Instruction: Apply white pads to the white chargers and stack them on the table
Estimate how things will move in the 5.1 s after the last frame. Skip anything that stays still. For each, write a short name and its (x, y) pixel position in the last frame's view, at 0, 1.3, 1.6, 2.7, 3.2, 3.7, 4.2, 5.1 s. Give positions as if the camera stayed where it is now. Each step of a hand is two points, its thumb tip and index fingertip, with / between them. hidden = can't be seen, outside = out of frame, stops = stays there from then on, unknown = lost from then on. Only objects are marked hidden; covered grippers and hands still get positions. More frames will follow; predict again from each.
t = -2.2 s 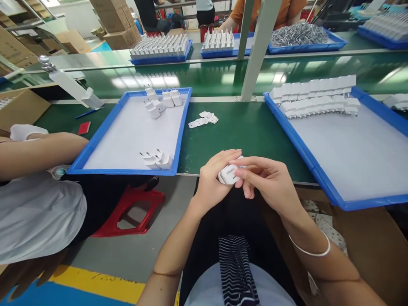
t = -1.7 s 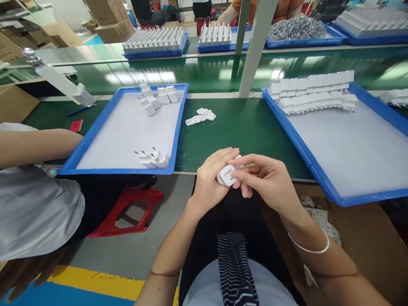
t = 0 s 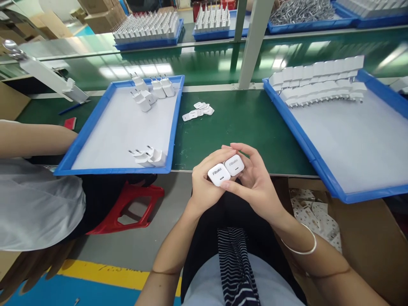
pair of white chargers: (226, 169) hidden (143, 126) (136, 133) stops
pair of white chargers: hidden hidden hidden (334, 80) (337, 86) (343, 99) (243, 160) (218, 159)
right hand: (221, 185)/(232, 148) (238, 173)/(229, 164) (296, 181)/(277, 163) (333, 70)/(341, 69) unknown

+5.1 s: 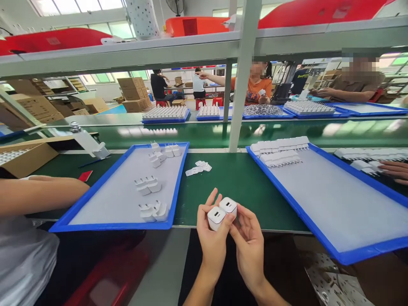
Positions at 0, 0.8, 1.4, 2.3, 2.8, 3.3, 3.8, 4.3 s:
pair of white chargers: (222, 212) (197, 202) (200, 205) (202, 206) (202, 206) (200, 206) (211, 211) (231, 216)
white printed pad: hidden hidden hidden hidden hidden (188, 173) (221, 190) (240, 198)
left hand: (229, 212)/(219, 215) (208, 202)/(202, 193) (209, 205)/(205, 197) (211, 207)/(207, 198) (211, 207)/(207, 198) (210, 205)/(205, 195) (223, 214)/(216, 198) (250, 222)/(240, 207)
right hand: (229, 223)/(236, 208) (199, 171)/(197, 167) (195, 166)/(198, 166) (195, 167)/(190, 168) (188, 172)/(191, 170) (189, 174)/(191, 171) (220, 194)/(229, 193) (237, 200)/(246, 202)

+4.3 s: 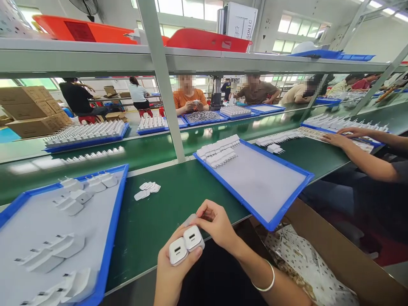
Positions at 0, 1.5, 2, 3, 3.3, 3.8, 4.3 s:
pair of white chargers: (186, 245) (190, 261) (192, 256) (199, 261) (195, 263) (190, 265) (191, 268)
white printed pad: (191, 219) (186, 238) (184, 237) (197, 231) (204, 230) (203, 247) (197, 256)
left hand: (203, 244)/(194, 229) (212, 286)/(206, 249) (212, 265)/(203, 243) (216, 268)/(207, 242) (209, 262)/(202, 243) (202, 259)/(193, 240) (201, 263)/(193, 243)
right hand: (188, 223)/(199, 220) (182, 247)/(187, 244) (201, 225)/(198, 221) (200, 230)/(196, 231) (210, 231)/(210, 234) (208, 250)/(205, 232) (202, 257)/(196, 243)

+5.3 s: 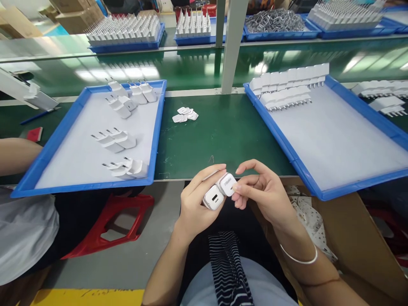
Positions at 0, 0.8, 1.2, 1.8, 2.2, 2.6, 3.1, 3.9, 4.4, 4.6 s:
white printed pad: (228, 184) (225, 181) (225, 186) (230, 193) (229, 188) (225, 181) (224, 173) (226, 173) (226, 173) (227, 178)
white printed pad: hidden hidden hidden (222, 174) (227, 173) (238, 162) (219, 191) (215, 191) stops
white printed pad: hidden hidden hidden (213, 177) (214, 174) (207, 169) (208, 167) stops
left hand: (224, 189)/(227, 173) (229, 188)/(227, 171) (232, 196)/(229, 179) (231, 204)/(232, 185) (230, 198)/(230, 180) (228, 189)/(226, 172) stops
right hand: (232, 187)/(238, 175) (224, 185)/(238, 173) (228, 179)/(232, 165) (228, 170)/(218, 169) (235, 172)/(231, 176) (244, 166)/(243, 164) (226, 192)/(219, 180) (222, 192)/(216, 182) (221, 193)/(216, 182) (221, 192)/(220, 174)

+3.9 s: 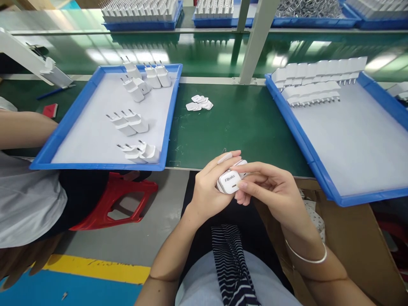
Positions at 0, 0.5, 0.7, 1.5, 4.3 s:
right hand: (237, 184)/(232, 173) (236, 185)/(232, 173) (236, 184)/(236, 165) (233, 186)/(241, 169) (330, 152)/(310, 135)

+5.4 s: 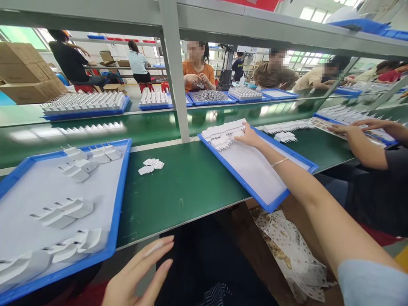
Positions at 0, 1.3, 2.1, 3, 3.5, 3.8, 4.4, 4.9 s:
pair of white chargers: (237, 134) (196, 241) (186, 231) (188, 231) (187, 230) (188, 228) (187, 231) (158, 243)
white printed pad: hidden hidden (202, 220) (202, 219) (201, 219) (201, 217) (201, 220) (177, 226)
right hand: (234, 138)/(242, 123) (201, 217)/(190, 222) (206, 222)/(210, 218) (204, 222)/(210, 218) (202, 220)/(209, 216) (204, 218)/(205, 210) (200, 226)/(204, 212) (166, 194)/(165, 188)

